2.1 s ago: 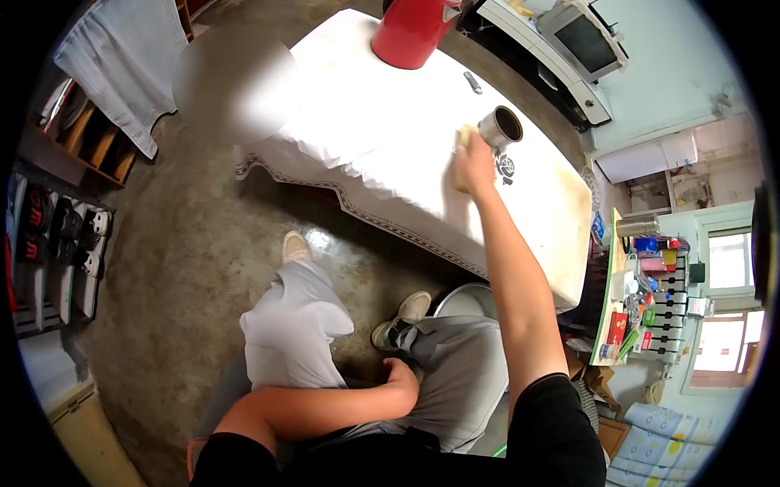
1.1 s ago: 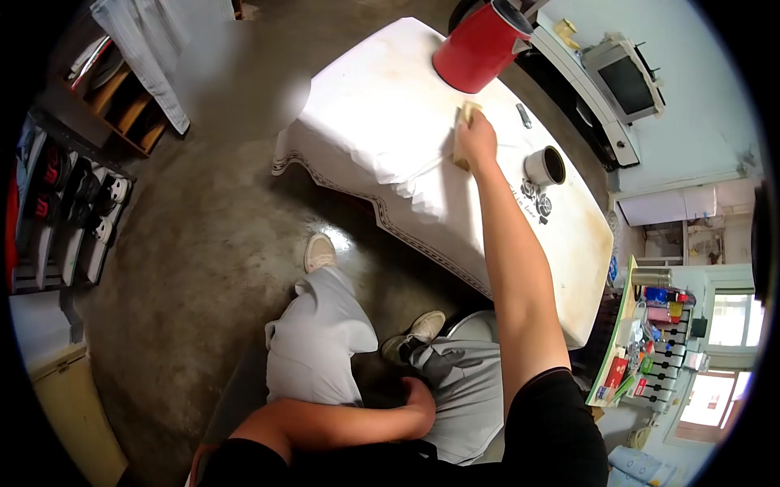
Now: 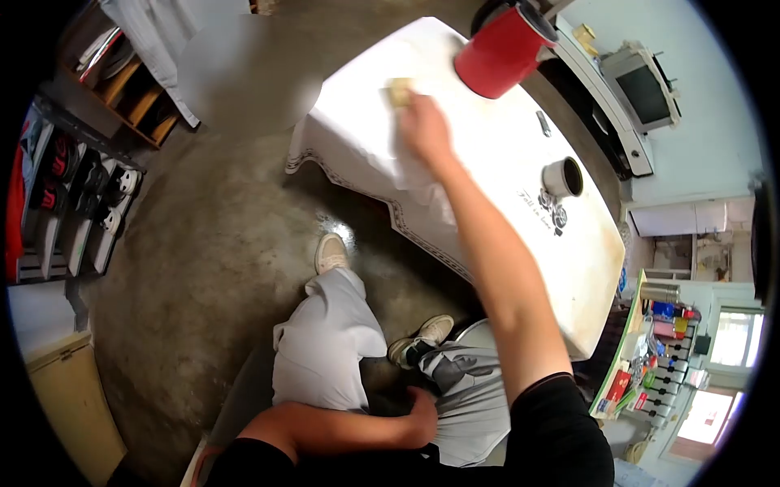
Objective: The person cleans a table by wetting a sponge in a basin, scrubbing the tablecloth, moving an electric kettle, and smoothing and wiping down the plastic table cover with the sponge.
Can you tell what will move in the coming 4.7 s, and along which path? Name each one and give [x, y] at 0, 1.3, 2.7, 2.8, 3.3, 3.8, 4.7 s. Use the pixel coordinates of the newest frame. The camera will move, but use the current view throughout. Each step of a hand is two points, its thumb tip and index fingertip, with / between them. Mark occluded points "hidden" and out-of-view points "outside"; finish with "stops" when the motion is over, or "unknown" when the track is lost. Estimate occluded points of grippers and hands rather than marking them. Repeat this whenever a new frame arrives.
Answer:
yellow sponge: [400, 97] [480, 235] [481, 361] [480, 355] [471, 339] hidden hidden
left hand: [417, 423]/[417, 410] [397, 408]/[407, 392] [403, 310]/[399, 310] [406, 311]/[404, 311] [420, 342]/[418, 343] [425, 339]/[425, 339] [427, 340]/[425, 340]
right hand: [405, 108]/[407, 97] [494, 255]/[493, 231] [488, 357]/[491, 358] [481, 354]/[488, 356] [466, 340]/[484, 340] [464, 342]/[481, 335] [470, 343]/[477, 341]

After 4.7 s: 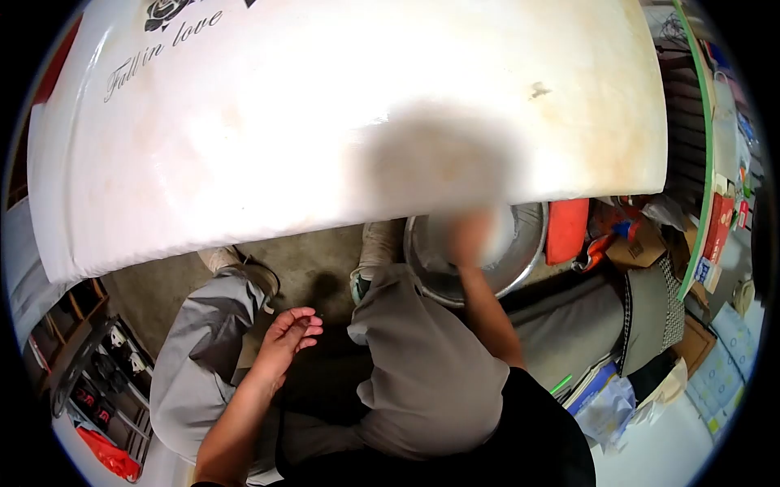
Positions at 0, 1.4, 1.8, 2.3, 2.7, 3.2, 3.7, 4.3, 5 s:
right hand: [451, 213]/[463, 201] [460, 217]/[480, 199] [467, 197]/[472, 194] [444, 210]/[465, 191] [452, 197]/[475, 183] [445, 244]/[464, 205] [459, 218]/[475, 189] [460, 198]/[476, 189] [452, 203]/[477, 183]

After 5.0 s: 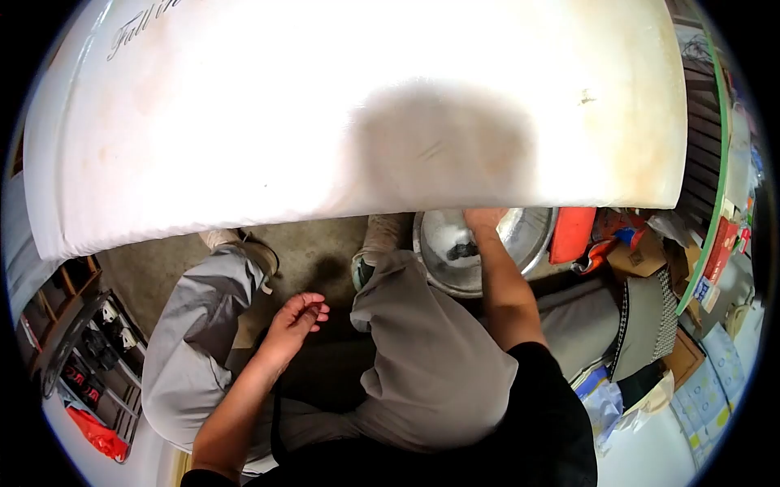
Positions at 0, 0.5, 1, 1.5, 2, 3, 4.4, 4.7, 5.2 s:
yellow sponge: hidden [490, 199] [522, 241] [580, 291] hidden hidden [490, 294] [541, 276] [563, 473]
right hand: [462, 193]/[488, 176] [484, 196]/[501, 186] [538, 224]/[525, 230] [597, 279]/[583, 279] [633, 315]/[608, 329] [699, 377]/[665, 387] [499, 280]/[495, 278] [530, 273]/[532, 269] outside/[610, 460]

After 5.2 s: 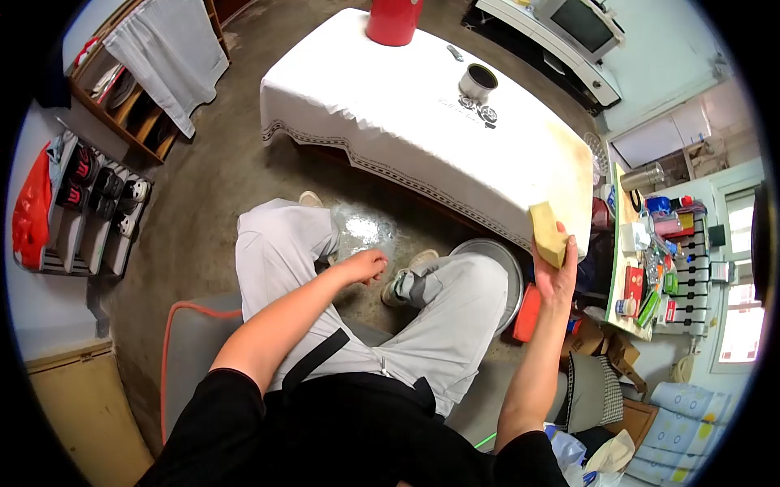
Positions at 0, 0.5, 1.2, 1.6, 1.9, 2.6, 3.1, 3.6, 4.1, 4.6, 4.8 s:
yellow sponge: [547, 234] [477, 189] [485, 184] [483, 174] [460, 177] [386, 196] [433, 165] [382, 158] [398, 142] [394, 226] [480, 183]
white printed plastic tablecloth: [433, 128] [433, 128] [428, 142] [429, 143] [427, 136] [427, 136] [415, 142] [425, 140] [418, 133] [419, 142] [420, 144]
left hand: [385, 264]/[387, 263] [357, 186]/[357, 192] [364, 156]/[380, 161] [357, 185]/[361, 187] [354, 194]/[356, 197] [355, 192]/[358, 194] [350, 196]/[353, 197] [352, 196]/[356, 196] [349, 191]/[355, 192] [355, 194]/[358, 194] [353, 197]/[356, 198]
right hand: [573, 239]/[558, 225] [510, 191]/[488, 181] [522, 186]/[497, 174] [516, 180]/[497, 169] [479, 191]/[476, 174] [400, 213]/[395, 189] [441, 179]/[444, 158] [392, 175]/[390, 155] [387, 177]/[380, 162] [401, 237]/[395, 223] [463, 199]/[466, 184]

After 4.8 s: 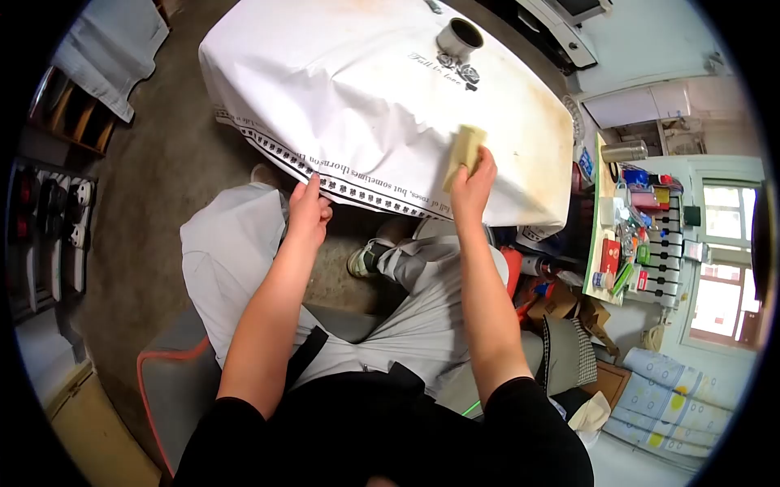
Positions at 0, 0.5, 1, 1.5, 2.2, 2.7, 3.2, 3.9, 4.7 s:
yellow sponge: [463, 156] [470, 160] [345, 104] [357, 109] [364, 237] [447, 145] [445, 111] [516, 152] [483, 234]
white printed plastic tablecloth: [390, 107] [402, 108] [390, 100] [354, 76] [379, 119] [388, 106] [403, 102] [434, 118] [442, 122]
right hand: [443, 174]/[446, 156] [477, 165]/[484, 147] [338, 141]/[328, 120] [360, 143]/[347, 121] [380, 241]/[372, 221] [456, 156]/[465, 131] [447, 141]/[444, 109] [516, 178]/[514, 153] [494, 234]/[480, 221]

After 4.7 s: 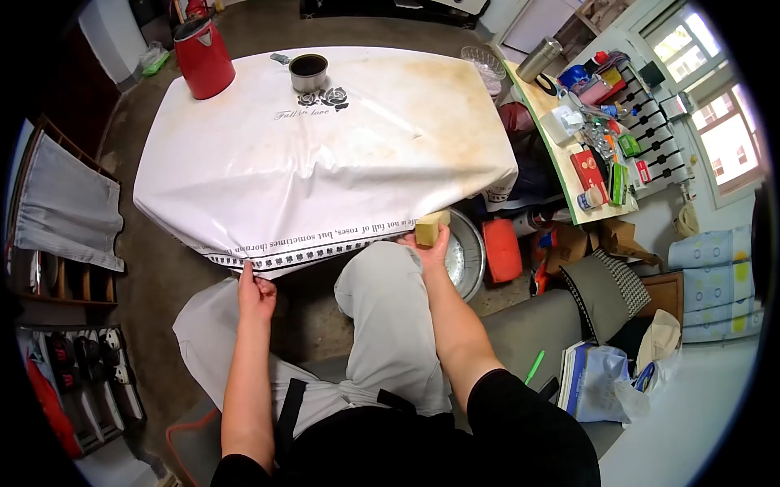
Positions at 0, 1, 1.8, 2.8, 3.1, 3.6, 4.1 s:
yellow sponge: [430, 228] [454, 231] [457, 251] [359, 239] [409, 180] [401, 220] [485, 232]
white printed plastic tablecloth: [323, 156] [319, 157] [324, 162] [316, 171] [319, 169] [344, 164] [365, 156]
left hand: [247, 262]/[252, 267] [346, 248]/[367, 249] [396, 254]/[408, 257] [387, 255]/[397, 268] [394, 256]/[396, 276] stops
right hand: [440, 222]/[422, 216] [462, 225]/[450, 222] [460, 244]/[450, 241] [394, 212]/[389, 204] [413, 195]/[421, 176] [431, 222]/[433, 211] [494, 226]/[474, 225]

